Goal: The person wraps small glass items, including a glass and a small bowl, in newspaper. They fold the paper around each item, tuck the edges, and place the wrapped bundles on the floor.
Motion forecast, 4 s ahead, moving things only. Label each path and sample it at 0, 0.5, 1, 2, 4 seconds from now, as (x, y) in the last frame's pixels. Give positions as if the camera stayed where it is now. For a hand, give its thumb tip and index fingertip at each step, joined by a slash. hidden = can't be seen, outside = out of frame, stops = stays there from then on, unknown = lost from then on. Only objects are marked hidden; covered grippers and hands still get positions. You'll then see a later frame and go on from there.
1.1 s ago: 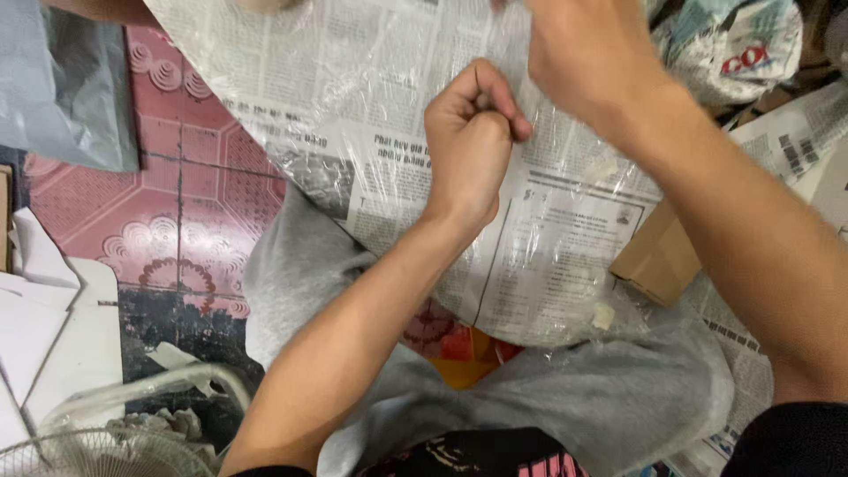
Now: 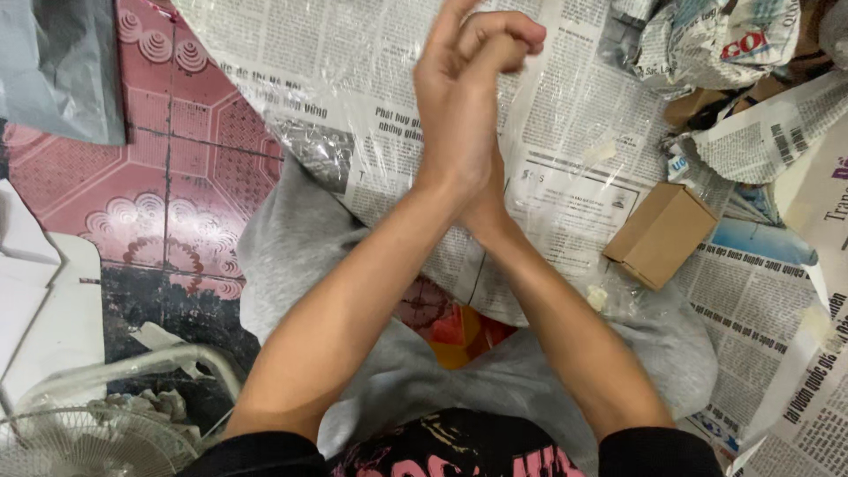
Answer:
small newspaper-wrapped bundle: hidden (469, 12) (519, 167) hidden hidden
left hand: (512, 54)/(514, 9) (446, 0)/outside (461, 27)/(458, 19) (563, 167)/(563, 158) (523, 84)/(529, 78)
right hand: (428, 147)/(442, 101) (522, 33)/outside unknown

